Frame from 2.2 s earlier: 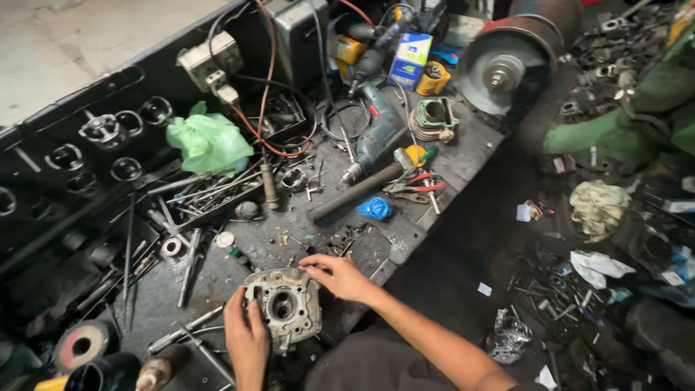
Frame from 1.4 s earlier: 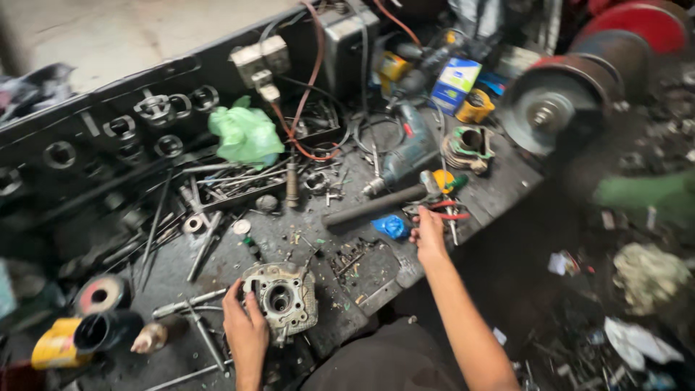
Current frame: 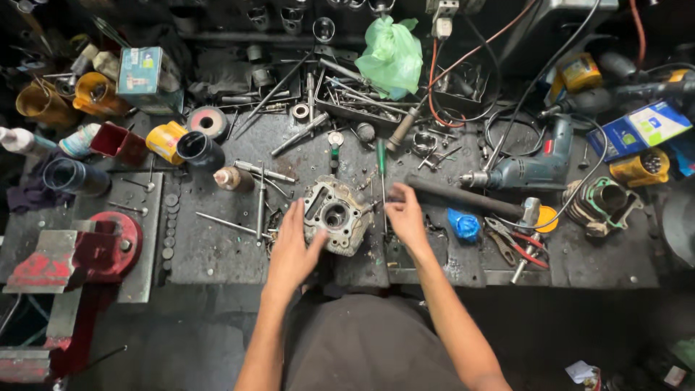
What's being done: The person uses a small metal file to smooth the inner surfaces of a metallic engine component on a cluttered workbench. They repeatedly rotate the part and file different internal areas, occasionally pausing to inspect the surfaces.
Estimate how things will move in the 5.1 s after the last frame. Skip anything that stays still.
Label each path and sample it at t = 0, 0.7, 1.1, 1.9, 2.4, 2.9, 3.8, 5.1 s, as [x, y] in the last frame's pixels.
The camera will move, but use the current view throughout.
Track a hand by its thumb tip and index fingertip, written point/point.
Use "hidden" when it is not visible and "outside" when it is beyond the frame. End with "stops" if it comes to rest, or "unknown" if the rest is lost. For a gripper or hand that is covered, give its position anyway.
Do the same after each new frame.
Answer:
metal engine cylinder head: [337, 217] [341, 224] [340, 225] [343, 232] [341, 230] [342, 231] [353, 207] [351, 205]
small metal file with worn brown handle: [404, 126] [404, 126] [417, 131] [399, 240] [383, 239] [408, 195] [384, 239] [380, 232]
left hand: [326, 232]/[298, 198] [338, 266]/[305, 199] [334, 239]/[306, 190] [347, 274]/[311, 204] [348, 274]/[312, 202] [320, 274]/[315, 204] [322, 197]/[325, 188] [320, 198]/[323, 190]
right hand: [378, 199]/[389, 174] [375, 170]/[372, 155] [393, 133]/[439, 97] [375, 244]/[375, 222] [363, 248]/[360, 235] [391, 204]/[391, 188] [367, 238]/[369, 224] [368, 225]/[372, 213]

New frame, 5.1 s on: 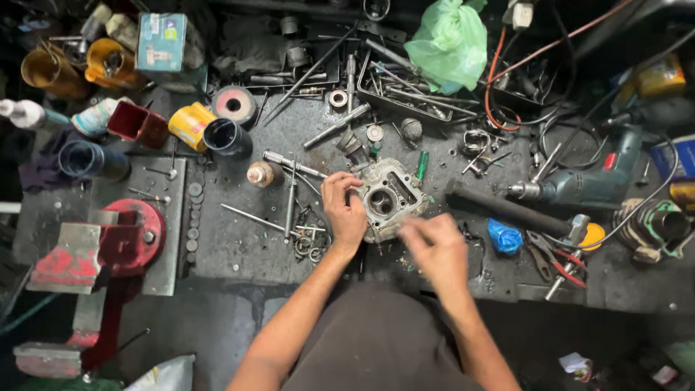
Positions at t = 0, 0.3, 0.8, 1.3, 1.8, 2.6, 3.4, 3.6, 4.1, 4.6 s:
metal engine cylinder head: [387, 200] [386, 199] [383, 194] [393, 210] [392, 208] [397, 210] stops
small metal file with worn brown handle: [415, 231] [428, 230] [426, 217] [439, 224] [434, 230] [433, 228] [431, 234] [437, 229] [424, 238] [417, 242]
left hand: [351, 189]/[357, 181] [356, 175]/[350, 163] [376, 162]/[376, 145] [403, 163]/[405, 152] [376, 174]/[368, 170] [387, 185]/[378, 161] stops
right hand: [406, 225]/[411, 213] [411, 228]/[415, 216] [411, 229]/[406, 214] [422, 237]/[416, 222] [419, 239]/[419, 230] [421, 229]/[425, 223] [413, 238]/[415, 229] [419, 233]/[422, 225] [412, 235]/[416, 230] [410, 236]/[413, 227]

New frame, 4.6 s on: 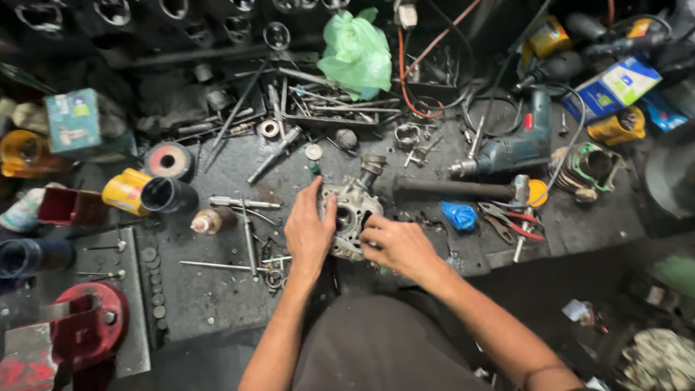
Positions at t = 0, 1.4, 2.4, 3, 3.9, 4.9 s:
small metal file with worn brown handle: [375, 243] [392, 311] [422, 333] [341, 227] [377, 223] [380, 229]
right hand: [367, 240]/[368, 230] [383, 328]/[413, 327] outside/[349, 386] [351, 227]/[354, 215] [372, 231]/[371, 225] [377, 227]/[379, 221]

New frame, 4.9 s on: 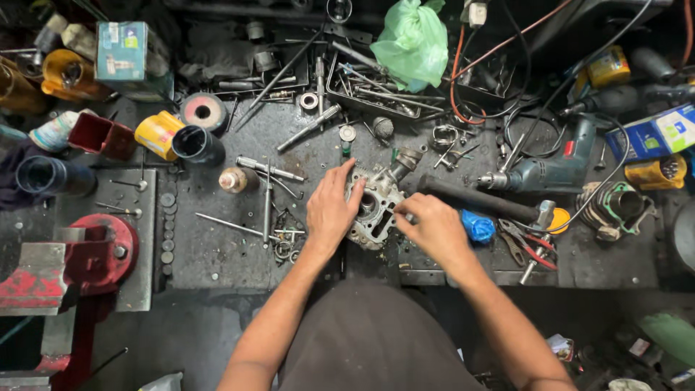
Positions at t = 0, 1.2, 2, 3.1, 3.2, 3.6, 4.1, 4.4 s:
small metal file with worn brown handle: [412, 218] [472, 175] [477, 187] [477, 187] [477, 185] [476, 179] [444, 209] [407, 230]
left hand: [362, 182]/[352, 161] [309, 289]/[322, 255] outside outside [523, 318]/[549, 278] [345, 189]/[343, 171] [370, 251]/[335, 187] [370, 249]/[336, 187]
right hand: [396, 219]/[399, 214] [445, 161]/[442, 154] [432, 184]/[433, 179] [425, 186]/[431, 172] [431, 185]/[444, 165] [443, 174]/[448, 152] [428, 209]/[425, 190] [387, 233]/[390, 219]

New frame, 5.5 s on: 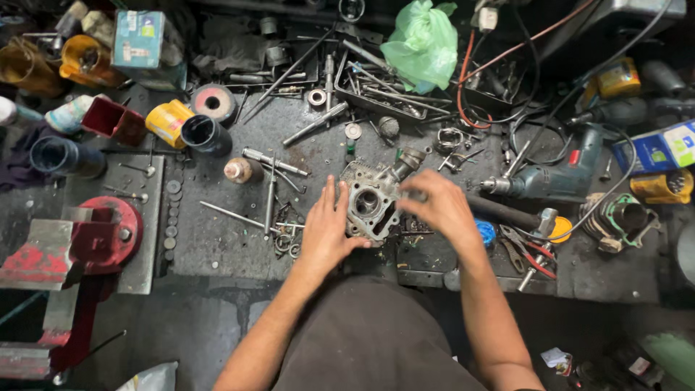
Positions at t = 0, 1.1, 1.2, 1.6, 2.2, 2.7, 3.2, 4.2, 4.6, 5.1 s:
metal engine cylinder head: [370, 203] [381, 213] [383, 216] [375, 208] stops
small metal file with worn brown handle: [415, 195] [413, 240] [409, 243] [403, 244] [399, 246] [402, 242] [414, 233] [415, 235] [399, 244] [466, 212]
left hand: [369, 249]/[343, 178] [375, 221]/[365, 179] [380, 251]/[376, 187] [371, 244]/[366, 167] [372, 246]/[368, 171] stops
right hand: [398, 206]/[402, 189] [390, 236]/[399, 220] [388, 238]/[393, 229] [390, 236]/[393, 230] [388, 236]/[391, 232] [390, 237]/[392, 231] [396, 230]/[398, 225] [392, 230]/[394, 228] [388, 231]/[391, 228] [449, 205]/[456, 203]

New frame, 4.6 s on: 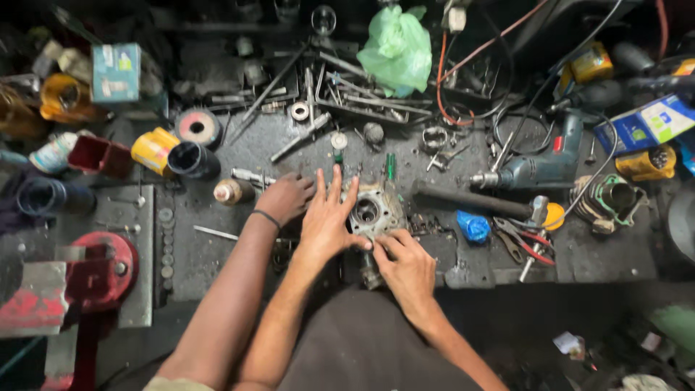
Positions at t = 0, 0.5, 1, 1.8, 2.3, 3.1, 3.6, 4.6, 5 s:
metal engine cylinder head: [368, 215] [367, 216] [368, 220] [360, 212] [359, 211] [359, 209] [361, 212] [330, 211] [334, 208]
small metal file with worn brown handle: [389, 250] [454, 210] [412, 236] [402, 188] [403, 180] [406, 185] [425, 185] [375, 216] [380, 217]
left hand: [367, 251]/[356, 177] [367, 251]/[353, 180] [374, 262]/[326, 208] [363, 244]/[312, 202] [356, 242]/[311, 202] [353, 242]/[310, 202] [344, 213]/[331, 202] [342, 187]/[332, 157] [342, 183]/[328, 153]
right hand: [381, 236]/[384, 233] [440, 203]/[446, 200] [396, 234]/[398, 227] [390, 195]/[392, 188] [392, 187]/[392, 178] [389, 193]/[389, 184] [407, 176]/[406, 170] [360, 223]/[352, 209] [370, 223]/[365, 211]

